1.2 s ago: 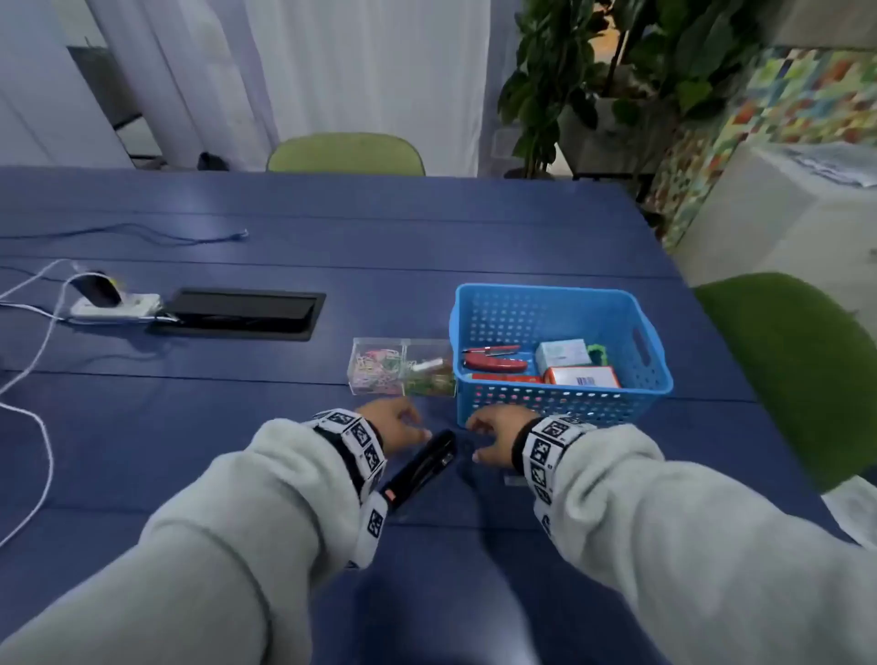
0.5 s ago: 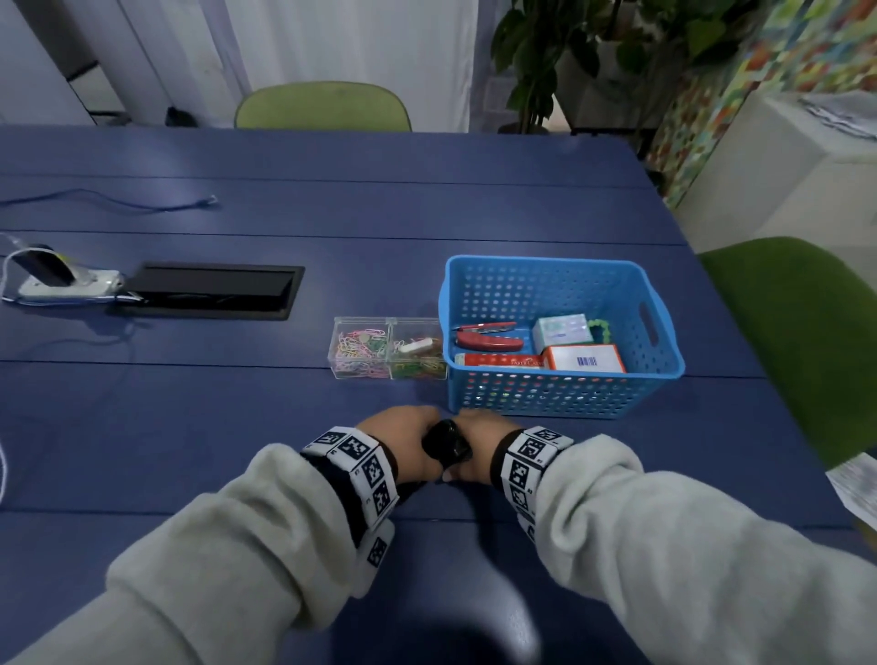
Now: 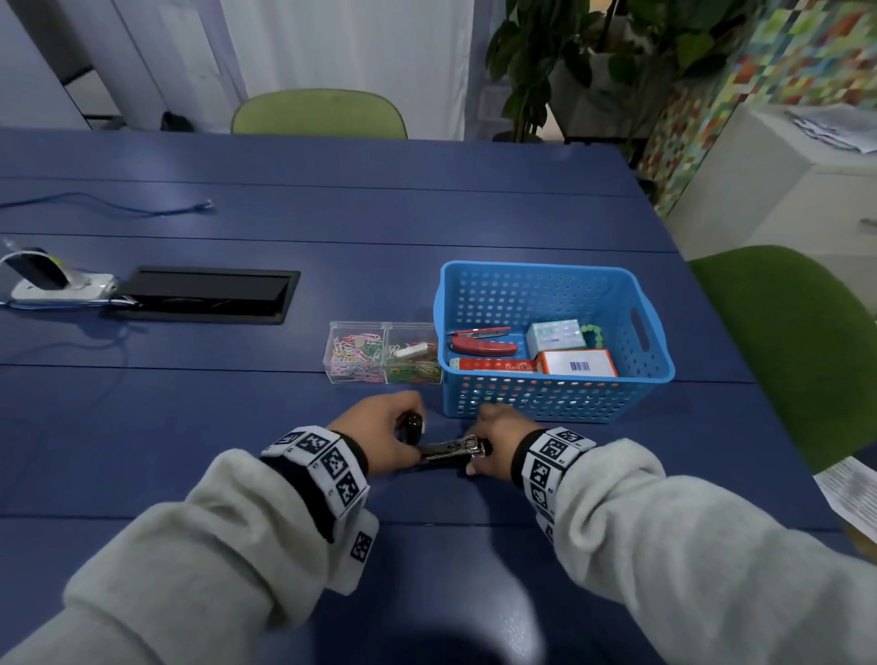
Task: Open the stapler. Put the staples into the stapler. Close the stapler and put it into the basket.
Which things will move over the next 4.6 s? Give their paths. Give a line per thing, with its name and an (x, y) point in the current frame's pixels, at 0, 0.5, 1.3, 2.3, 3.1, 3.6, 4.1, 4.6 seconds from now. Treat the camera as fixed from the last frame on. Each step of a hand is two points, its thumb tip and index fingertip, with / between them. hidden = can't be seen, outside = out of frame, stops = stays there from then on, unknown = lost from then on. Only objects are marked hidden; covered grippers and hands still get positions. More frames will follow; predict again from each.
black stapler: (436, 447) (399, 450) (410, 458) (408, 465) (405, 461) (422, 444) (455, 436) (448, 451)
silver strip of staples: (504, 473) (504, 473) (504, 473) (440, 457) (449, 456) (463, 442) hidden hidden
left hand: (416, 454)/(417, 432) (334, 459)/(331, 445) (372, 473)/(414, 441) (378, 474)/(422, 449) (350, 480)/(353, 452) (378, 441)/(386, 399) (450, 454)/(455, 417) (426, 479)/(433, 447)
right hand: (462, 470)/(466, 444) (458, 464)/(458, 440) (503, 465)/(499, 430) (447, 455)/(446, 454) (459, 465)/(461, 455) (468, 450)/(467, 443) (460, 456)/(455, 428) (455, 453)/(444, 436)

